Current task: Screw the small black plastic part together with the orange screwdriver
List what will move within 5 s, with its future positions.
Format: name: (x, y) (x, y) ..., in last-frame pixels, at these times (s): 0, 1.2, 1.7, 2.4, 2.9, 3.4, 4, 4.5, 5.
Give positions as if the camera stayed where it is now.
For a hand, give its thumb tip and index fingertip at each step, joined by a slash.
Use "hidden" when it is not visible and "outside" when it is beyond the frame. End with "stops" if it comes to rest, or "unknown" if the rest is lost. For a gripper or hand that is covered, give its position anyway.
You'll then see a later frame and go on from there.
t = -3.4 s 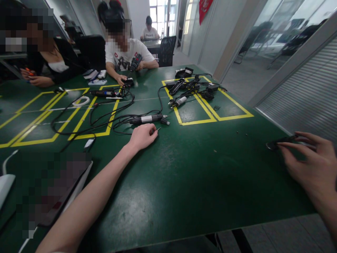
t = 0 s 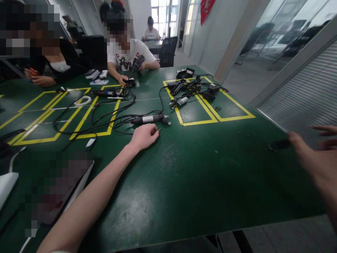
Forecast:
right hand: (285, 133)/(302, 124) (237, 133)/(238, 135) (245, 132)/(248, 132) (288, 139)/(286, 140) (281, 142)/(280, 146) (281, 144)/(280, 147) (278, 146)/(281, 149) (280, 147)/(278, 145) (274, 139)/(284, 142)

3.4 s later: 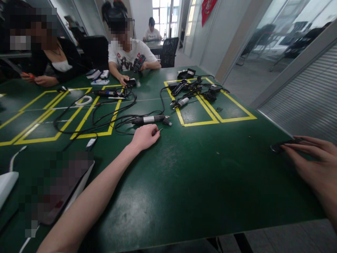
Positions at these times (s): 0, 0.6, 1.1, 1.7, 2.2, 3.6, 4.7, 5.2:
orange and black screwdriver: (160, 130) (160, 130) (160, 130) (160, 130) (160, 130) (160, 130) (161, 131) (168, 140)
left hand: (158, 132)/(156, 136) (158, 132)/(156, 135) (158, 133)/(156, 135) (158, 132)/(156, 135) (158, 133)/(156, 135) (158, 133)/(156, 136) (158, 133)/(156, 135) (165, 142)/(165, 144)
right hand: (283, 145)/(283, 148) (281, 148)/(283, 150) (283, 149)/(281, 146) (276, 141)/(287, 144) (275, 144)/(276, 142) (286, 136)/(296, 133) (243, 136)/(244, 140) (243, 138)/(240, 136)

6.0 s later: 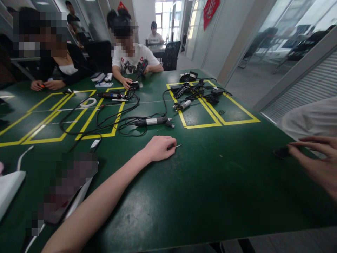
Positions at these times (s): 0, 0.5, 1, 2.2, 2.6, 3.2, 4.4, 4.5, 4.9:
small black plastic part: (284, 152) (284, 152) (284, 152) (284, 152) (284, 152) (285, 151) (284, 152) (284, 153) (221, 173)
right hand: (289, 146)/(291, 146) (291, 150)/(292, 151) (288, 153)/(289, 153) (287, 157)/(288, 160) (292, 159)/(287, 151) (285, 143)/(297, 143) unknown

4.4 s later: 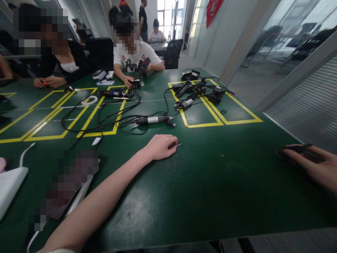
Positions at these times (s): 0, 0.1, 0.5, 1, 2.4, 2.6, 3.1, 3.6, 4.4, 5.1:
small black plastic part: (288, 152) (287, 152) (222, 172) (176, 150) (165, 152) (166, 153) stops
orange and black screwdriver: (178, 145) (178, 145) (177, 143) (158, 145) (182, 126) (179, 128) (179, 129) (179, 131) stops
left hand: (175, 146)/(174, 148) (175, 147)/(175, 149) (175, 147)/(174, 148) (176, 127)/(172, 126) (172, 160)/(176, 153) (172, 161)/(175, 153) (172, 161)/(175, 154) (172, 161)/(172, 156) (172, 160)/(173, 155) (171, 163)/(170, 158)

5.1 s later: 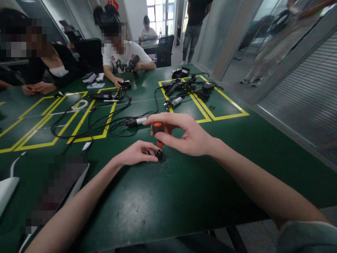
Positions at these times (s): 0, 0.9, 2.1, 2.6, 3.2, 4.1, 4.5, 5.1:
orange and black screwdriver: (159, 135) (165, 137) (164, 141) (162, 139) (166, 141) (167, 138) (167, 138) (171, 135)
right hand: (157, 134)/(142, 126) (164, 130)/(144, 127) (156, 137)/(147, 131) (159, 132)/(145, 128) (165, 137)/(147, 135) (162, 138)/(150, 135) (161, 140)/(148, 130) (170, 133)/(161, 130)

